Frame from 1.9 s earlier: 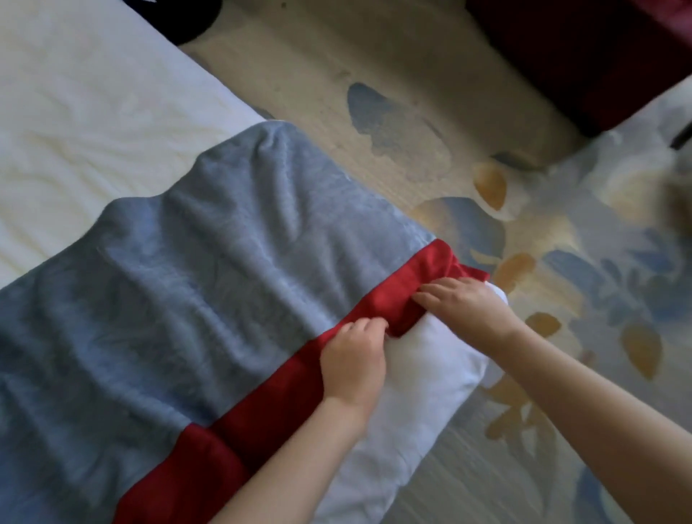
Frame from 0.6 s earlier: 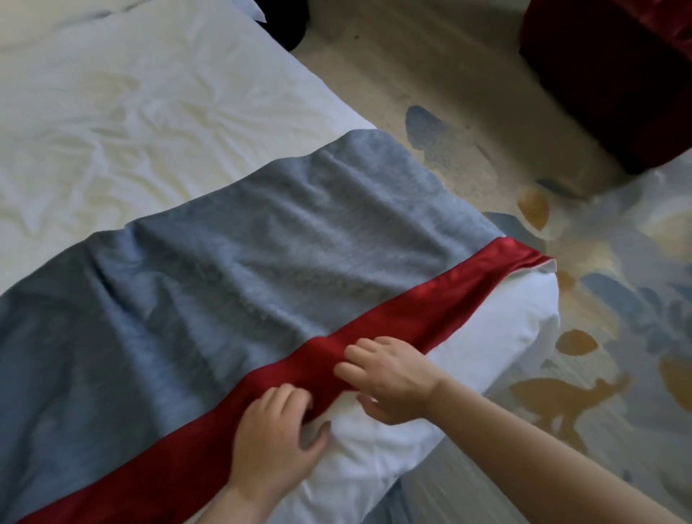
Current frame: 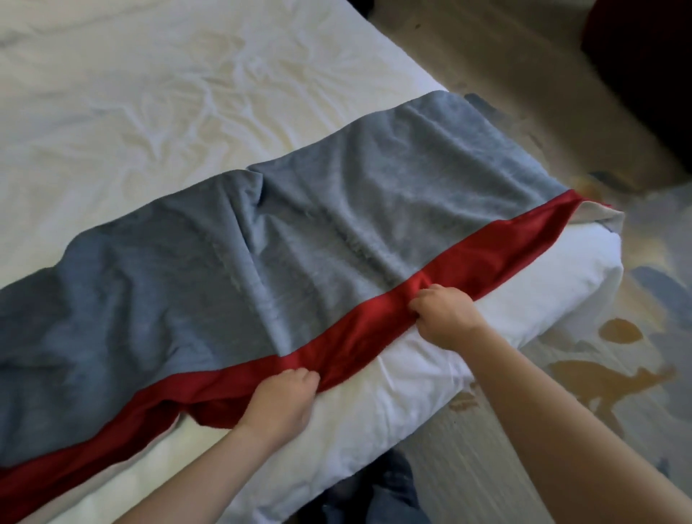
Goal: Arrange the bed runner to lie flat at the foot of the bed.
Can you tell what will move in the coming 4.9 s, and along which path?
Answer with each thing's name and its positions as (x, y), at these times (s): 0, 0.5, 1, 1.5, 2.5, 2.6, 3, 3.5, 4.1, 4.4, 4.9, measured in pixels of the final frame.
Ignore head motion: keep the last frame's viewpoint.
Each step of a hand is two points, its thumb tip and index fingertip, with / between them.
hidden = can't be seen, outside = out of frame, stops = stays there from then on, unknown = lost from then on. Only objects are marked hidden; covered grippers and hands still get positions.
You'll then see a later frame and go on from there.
blue-gray bed runner with red stripe: (151, 313) (127, 345) (103, 366) (99, 392) (32, 453) (25, 463) outside outside outside outside outside
left hand: (297, 427)/(303, 409) (304, 420)/(310, 411) (151, 467)/(145, 443) outside outside outside outside outside outside outside outside
right hand: (423, 317)/(415, 315) (390, 349)/(374, 348) (235, 428)/(245, 409) (238, 466)/(231, 463) (164, 495)/(164, 492) outside outside outside outside outside outside

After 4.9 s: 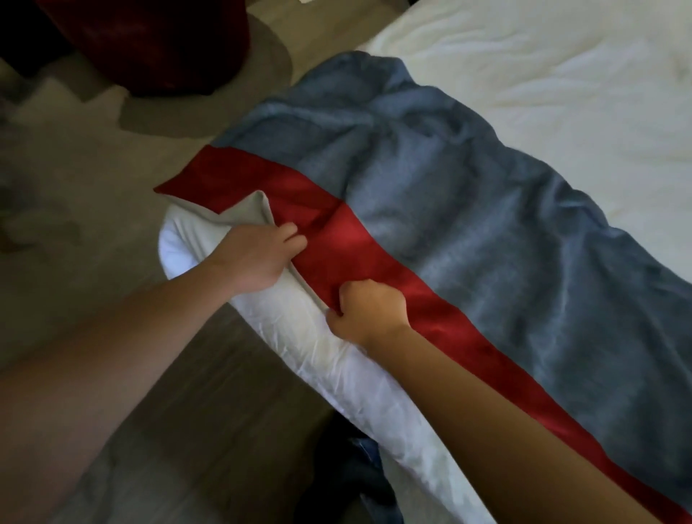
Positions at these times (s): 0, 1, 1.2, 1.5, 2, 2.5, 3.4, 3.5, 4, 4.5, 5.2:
blue-gray bed runner with red stripe: (573, 357) (448, 200) (413, 234) (385, 223) (358, 185) (365, 179) (373, 190) (375, 194) (453, 208) (465, 261) (509, 286)
left hand: (273, 257)/(284, 251) (190, 167)/(201, 157) (239, 117)/(235, 123) (285, 129)/(274, 129) (253, 106)/(249, 115) (298, 64)/(306, 72) (296, 89)/(288, 80) (295, 90)/(289, 74) (245, 155)/(259, 150) (191, 193)/(194, 191) (251, 268)/(252, 249)
right hand: (330, 308)/(345, 306) (289, 157)/(280, 160) (336, 104)/(330, 104) (342, 110)/(350, 103) (322, 59)/(324, 69) (362, 39)/(369, 47) (347, 51)/(357, 26) (327, 62)/(339, 35) (267, 153)/(285, 146) (247, 223)/(243, 218) (289, 274)/(291, 261)

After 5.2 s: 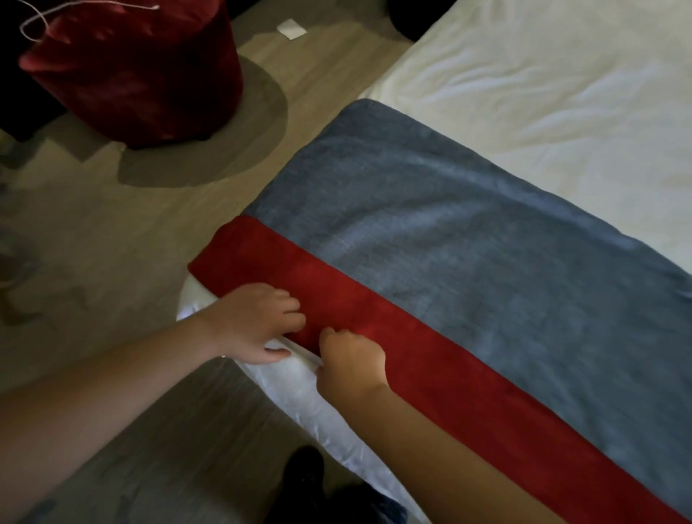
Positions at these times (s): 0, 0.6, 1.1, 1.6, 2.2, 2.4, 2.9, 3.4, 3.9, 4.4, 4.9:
blue-gray bed runner with red stripe: (584, 367) outside outside outside outside outside outside outside outside outside outside
left hand: (285, 360)/(282, 338) (324, 376)/(326, 380) (413, 447)/(418, 442) outside/(512, 518) outside outside (599, 273)/(585, 243) (539, 190)/(528, 169) (632, 235)/(632, 231) outside outside
right hand: (325, 359)/(325, 343) (384, 398)/(374, 386) (505, 493)/(500, 475) outside outside outside (691, 350)/(691, 330) (642, 289)/(657, 264) outside outside outside

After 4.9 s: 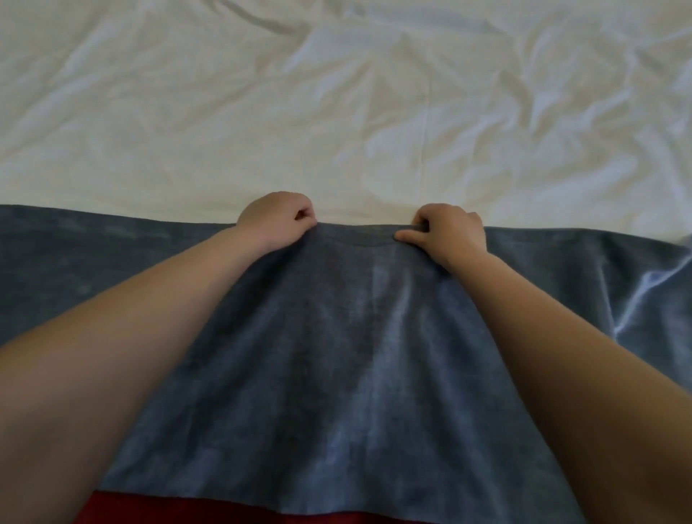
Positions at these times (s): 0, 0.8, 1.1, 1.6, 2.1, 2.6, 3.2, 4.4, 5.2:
blue-gray bed runner with red stripe: (324, 384) (385, 397) (434, 421) (606, 420) (659, 423) (651, 401) outside outside outside
left hand: (314, 217)/(306, 226) (516, 225)/(490, 202) (620, 242)/(586, 215) outside/(688, 232) outside outside outside outside outside
right hand: (395, 226)/(418, 234) (545, 243)/(556, 221) (690, 271)/outside outside outside outside outside outside outside

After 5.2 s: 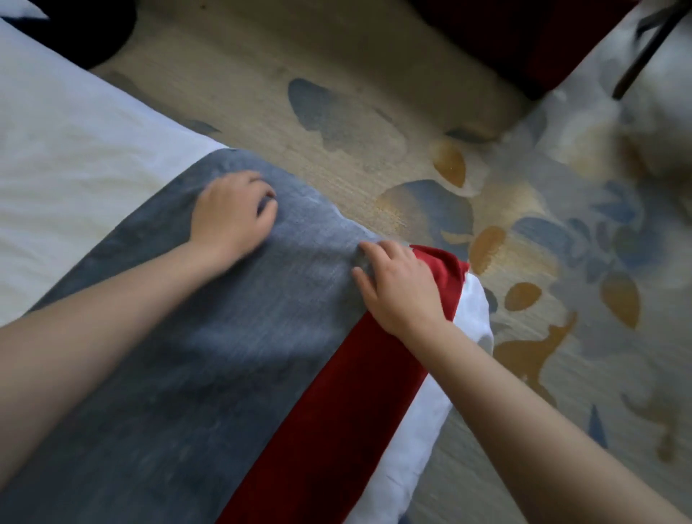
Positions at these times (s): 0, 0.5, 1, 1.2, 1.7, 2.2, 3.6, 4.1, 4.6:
blue-gray bed runner with red stripe: (173, 416) (167, 453) (200, 412) (196, 400) (189, 407) outside outside outside outside
left hand: (271, 199)/(268, 193) (270, 212)/(263, 190) (203, 179)/(206, 172) (135, 196)/(147, 191) (133, 204)/(142, 209) (125, 227)/(98, 215) (408, 400)/(428, 395) (428, 378)/(434, 369) outside
right hand: (358, 265)/(363, 244) (345, 263)/(361, 231) (300, 210)/(302, 198) (225, 160)/(201, 152) (214, 156)/(208, 160) (167, 218)/(142, 179) (460, 305)/(453, 318) (463, 302)/(431, 299) (366, 513)/(354, 518)

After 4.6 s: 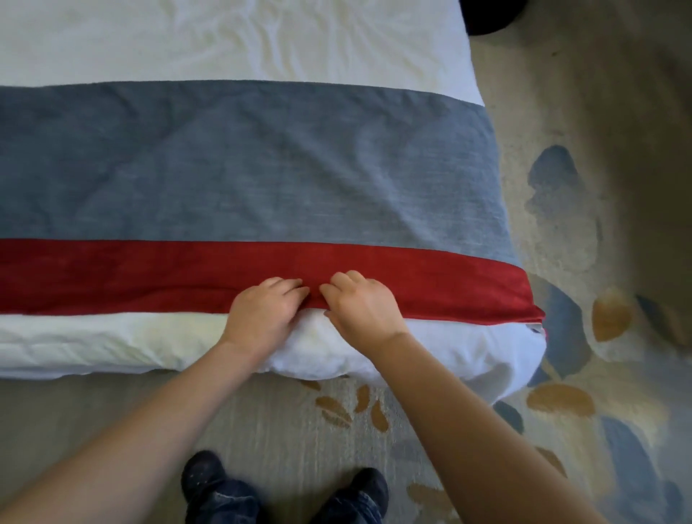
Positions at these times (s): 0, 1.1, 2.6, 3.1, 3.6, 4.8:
blue-gray bed runner with red stripe: (151, 194) outside outside outside outside outside
left hand: (289, 317)/(302, 297) (83, 322)/(97, 297) outside outside outside outside
right hand: (342, 327)/(338, 317) (171, 319)/(163, 302) outside outside outside outside

